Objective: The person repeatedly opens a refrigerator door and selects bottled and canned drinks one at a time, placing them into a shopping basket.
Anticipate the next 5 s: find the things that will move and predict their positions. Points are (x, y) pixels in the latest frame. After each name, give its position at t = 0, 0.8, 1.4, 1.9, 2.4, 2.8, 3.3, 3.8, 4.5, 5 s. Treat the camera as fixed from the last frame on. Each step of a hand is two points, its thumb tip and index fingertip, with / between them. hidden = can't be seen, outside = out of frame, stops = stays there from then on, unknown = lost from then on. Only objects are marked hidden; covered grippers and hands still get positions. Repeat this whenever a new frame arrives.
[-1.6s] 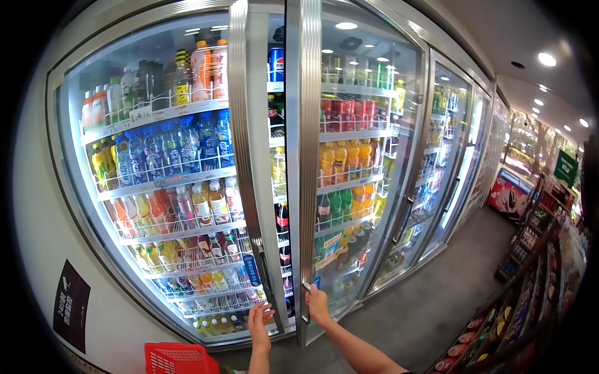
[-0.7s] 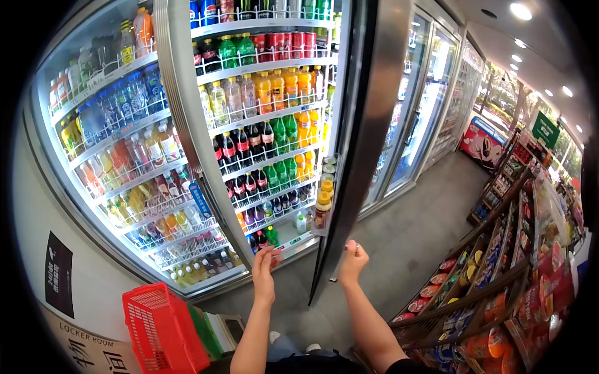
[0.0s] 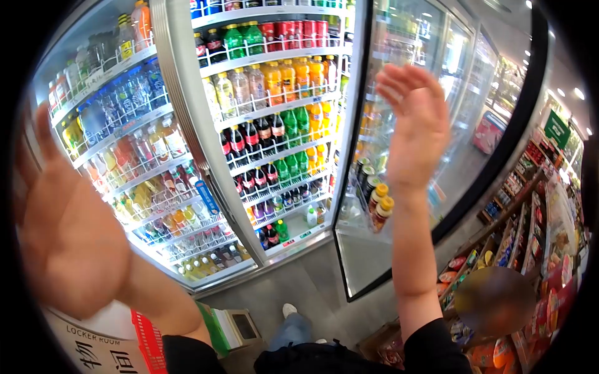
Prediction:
green soda bottle with yellow cap: (234, 42) (234, 42) (234, 42) (234, 42) (234, 42) (234, 42) (234, 42) (232, 42) (237, 35) (239, 75)
right hand: (420, 98)/(414, 70) (401, 35)/outside (404, 48)/(403, 9) (418, 52)/(416, 14) outside (276, 42)/(271, 42) (245, 31)/(245, 29) (224, 34)/(236, 19) (227, 36)/(241, 19) (237, 74)/(243, 62)

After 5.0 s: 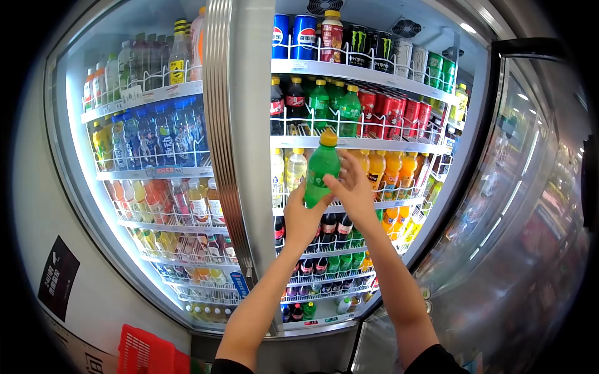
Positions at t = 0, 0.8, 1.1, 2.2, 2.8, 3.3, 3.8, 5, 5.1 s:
green soda bottle with yellow cap: (322, 171) (315, 279) (230, 312) (130, 368) outside outside outside stops
left hand: (331, 196)/(313, 180) (314, 304)/(309, 286) (250, 335)/(232, 308) outside/(125, 371) outside outside outside (193, 369)/(195, 363) (214, 367)/(215, 361)
right hand: (325, 186)/(336, 161) (328, 301)/(331, 275) (260, 329)/(257, 301) outside/(127, 362) outside outside outside (238, 342)/(231, 342) (258, 341)/(251, 340)

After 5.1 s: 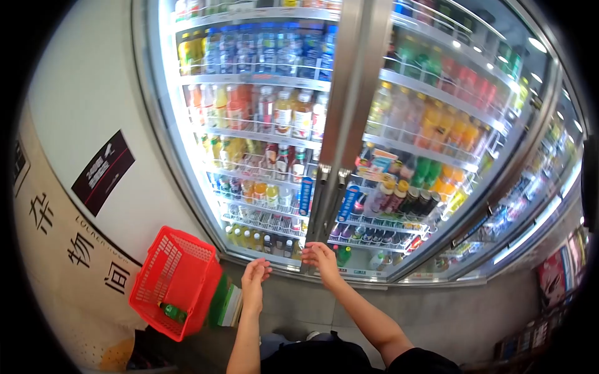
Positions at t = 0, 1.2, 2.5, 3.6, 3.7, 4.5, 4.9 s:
glass refrigerator door: (435, 145) (434, 136) (435, 169) (470, 284) (480, 297) (542, 240) (542, 240)
left hand: (261, 266)/(263, 260) (285, 207)/(291, 205) (302, 214)/(309, 214) (368, 316)/(373, 313) (379, 318)/(384, 317) (403, 189)/(406, 184) (407, 112)/(413, 113)
right hand: (314, 246)/(307, 245) (340, 178)/(330, 189) (344, 212)/(337, 229) (402, 340)/(438, 348) (416, 353)/(448, 364) (438, 222)/(442, 215) (446, 152)/(439, 147)

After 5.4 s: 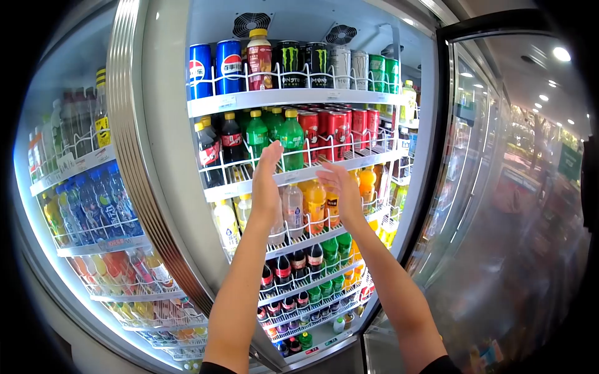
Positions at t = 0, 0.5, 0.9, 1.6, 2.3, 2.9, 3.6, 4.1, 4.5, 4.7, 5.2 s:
green soda bottle with yellow cap: (292, 141) (291, 143) (294, 137) (313, 156) (368, 249) outside outside outside hidden hidden hidden
left hand: (265, 151)/(278, 145) (274, 122)/(276, 134) (282, 127)/(279, 127) (308, 165)/(289, 141) (356, 277)/(350, 251) outside outside outside unknown
right hand: (341, 170)/(324, 165) (314, 125)/(304, 132) (320, 129)/(309, 128) (322, 181)/(333, 145) (367, 285)/(385, 254) outside outside outside unknown

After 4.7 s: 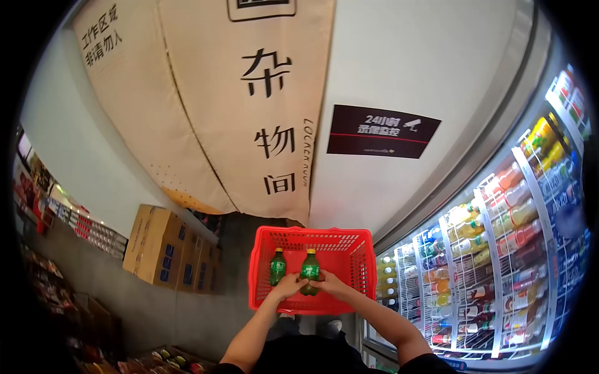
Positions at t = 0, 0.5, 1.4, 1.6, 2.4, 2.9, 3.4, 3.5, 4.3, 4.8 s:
green soda bottle with yellow cap: (310, 272) (296, 269) (295, 270) (295, 270) (295, 270) (295, 270) (295, 270) hidden hidden hidden
left hand: (307, 281)/(303, 280) (295, 285)/(289, 276) (310, 255)/(311, 248) (351, 266)/(356, 261) outside outside outside outside outside outside
right hand: (310, 282)/(310, 271) (295, 277)/(295, 269) (325, 268)/(327, 263) (358, 276)/(353, 269) outside outside outside outside outside outside

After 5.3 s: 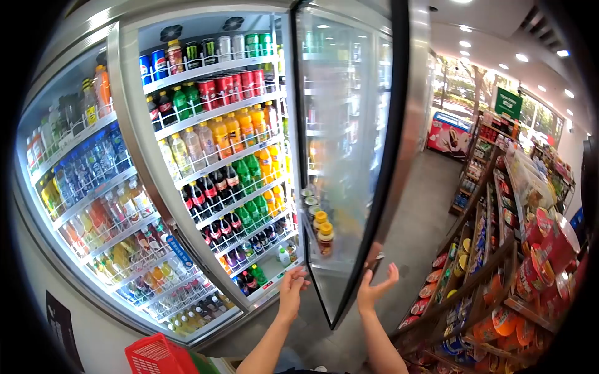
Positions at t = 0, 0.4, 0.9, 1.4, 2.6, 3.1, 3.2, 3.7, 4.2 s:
glass refrigerator door: (356, 164) (363, 122) stops
red cola can: (209, 94) (209, 94) (209, 94) (209, 94) (215, 87) (225, 113) (231, 121) (255, 161) (237, 216)
left hand: (299, 278)/(299, 268) (254, 245)/(253, 236) (191, 139)/(193, 132) (188, 88)/(191, 87) (206, 91)/(203, 81) (221, 117)/(209, 103) (226, 123)/(213, 109) (243, 159)/(238, 149) (224, 225)/(226, 217)
right hand: (365, 271)/(386, 264) (298, 234)/(298, 232) (237, 134)/(233, 136) (218, 85)/(212, 91) (219, 87)/(217, 83) (228, 112)/(228, 108) (233, 118)/(233, 117) (253, 159)/(252, 156) (229, 220)/(232, 208)

